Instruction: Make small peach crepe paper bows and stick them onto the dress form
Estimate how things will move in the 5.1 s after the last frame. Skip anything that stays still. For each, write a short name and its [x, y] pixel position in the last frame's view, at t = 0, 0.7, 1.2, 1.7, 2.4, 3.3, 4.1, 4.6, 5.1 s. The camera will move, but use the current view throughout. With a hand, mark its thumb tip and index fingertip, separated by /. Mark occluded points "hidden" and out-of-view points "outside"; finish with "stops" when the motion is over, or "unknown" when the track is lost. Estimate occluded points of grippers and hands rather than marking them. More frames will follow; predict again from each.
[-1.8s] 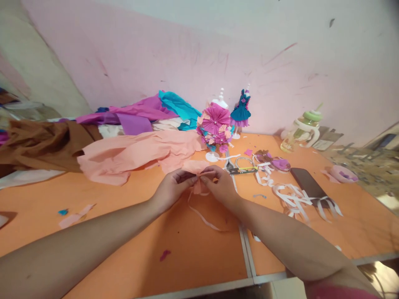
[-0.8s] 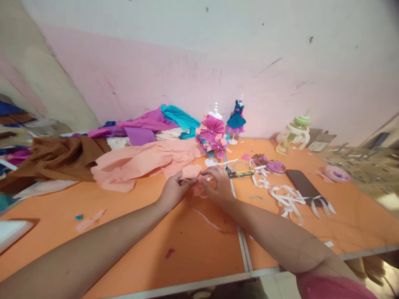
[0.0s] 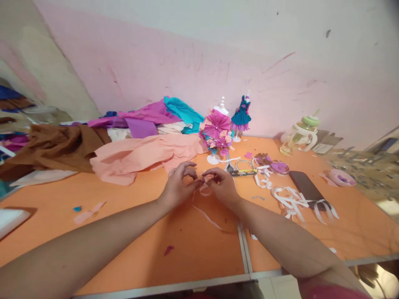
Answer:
small peach crepe paper piece: [201, 179] [202, 181] [202, 180] [197, 173] [196, 170] hidden [193, 167] [198, 171] [199, 174]
black and yellow thread snips: [243, 173] [243, 173] [243, 173] [236, 173] [227, 170] [213, 164] [212, 167] [200, 179] [198, 178]
left hand: [202, 180]/[198, 168] [198, 182]/[200, 181] [199, 183]/[203, 180] [196, 175]/[196, 179] [195, 172]/[194, 179] unknown
right hand: [206, 178]/[203, 176] [204, 179]/[203, 178] [203, 181]/[201, 180] [247, 175]/[246, 174] [256, 173]/[252, 161] [211, 169]/[209, 171] [215, 167]/[209, 174] [201, 178]/[200, 186] [200, 178]/[198, 184]

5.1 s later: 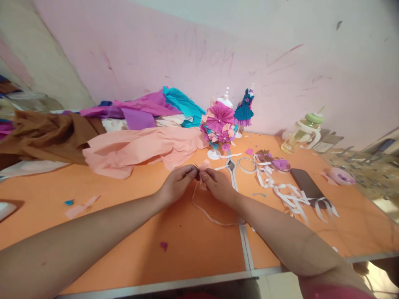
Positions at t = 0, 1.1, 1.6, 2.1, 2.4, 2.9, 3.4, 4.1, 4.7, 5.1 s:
small peach crepe paper piece: [201, 169] [204, 169] [202, 169] [202, 168] [202, 170] [191, 161] [198, 170] stops
black and yellow thread snips: [199, 173] [212, 171] [208, 173] [219, 166] [212, 172] [214, 168] [205, 173] [201, 176] stops
left hand: [197, 170]/[199, 179] [199, 171]/[204, 164] [200, 171]/[201, 172] [199, 170]/[199, 162] [200, 178]/[205, 174] [189, 162]/[192, 164] [197, 170]/[199, 174] [199, 175]/[201, 178] stops
right hand: [202, 173]/[199, 180] [199, 177]/[206, 175] [201, 180]/[205, 175] [206, 173]/[213, 170] [206, 177]/[207, 170] [208, 170]/[210, 170] [203, 174]/[205, 180] [201, 175]/[205, 186] stops

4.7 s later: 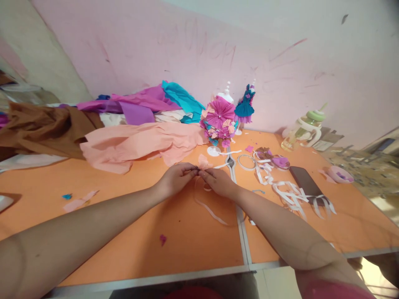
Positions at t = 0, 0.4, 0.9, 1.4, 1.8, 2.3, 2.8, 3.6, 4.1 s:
black and yellow thread snips: [200, 171] [200, 172] [210, 167] [207, 163] stops
left hand: [198, 171]/[201, 174] [198, 172]/[201, 174] [199, 167]/[198, 163] [203, 176]/[199, 169] [201, 174]/[191, 167] [201, 172]/[201, 171] [201, 172]/[200, 172] [199, 167]/[198, 169] [198, 167]/[198, 169]
right hand: [201, 172]/[202, 182] [201, 172]/[202, 182] [209, 170]/[212, 163] [206, 169]/[204, 170] [204, 170]/[204, 172] [203, 173]/[202, 175] [204, 170]/[202, 166] [203, 171]/[202, 171] [203, 170]/[203, 171]

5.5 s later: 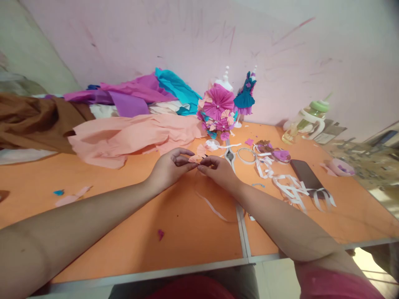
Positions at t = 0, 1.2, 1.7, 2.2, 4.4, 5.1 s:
small peach crepe paper piece: [196, 159] [198, 166] [198, 165] [198, 164] [202, 166] [197, 174]
left hand: [199, 164]/[193, 157] [196, 168]/[196, 170] [199, 168]/[196, 171] [198, 168]/[197, 170] [197, 177]/[201, 173] [193, 173]/[196, 170]
right hand: [199, 167]/[200, 167] [201, 168]/[202, 169] [200, 171]/[202, 172] [200, 169]/[199, 159] [209, 160]/[206, 161] [201, 177]/[199, 177]

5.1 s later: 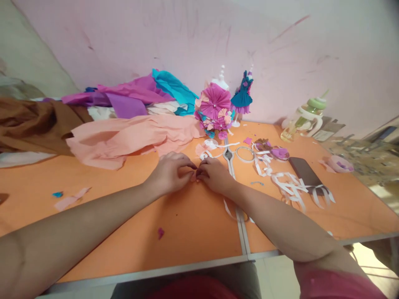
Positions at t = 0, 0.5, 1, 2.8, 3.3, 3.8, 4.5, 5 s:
left hand: [191, 172]/[194, 169] [196, 177]/[193, 173] [195, 180]/[192, 177] unknown

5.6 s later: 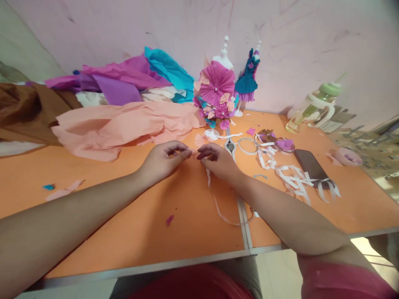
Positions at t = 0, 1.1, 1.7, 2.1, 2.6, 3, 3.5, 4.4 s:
small peach crepe paper piece: [194, 155] [195, 157] [194, 156] [194, 158] [195, 155] [191, 159] [191, 163] [191, 158]
left hand: [192, 151]/[191, 154] [195, 158]/[194, 157] [193, 156]/[193, 153] [194, 158]/[193, 158] [196, 159]/[194, 154] [192, 159]/[190, 157] [187, 163]/[189, 164] [187, 156]/[192, 151]
right hand: [202, 161]/[200, 150] [199, 160]/[198, 160] [197, 159]/[198, 158] [198, 158]/[198, 159] [199, 157]/[198, 156] [197, 160]/[195, 156] [195, 164]/[194, 162] [199, 160]/[195, 160]

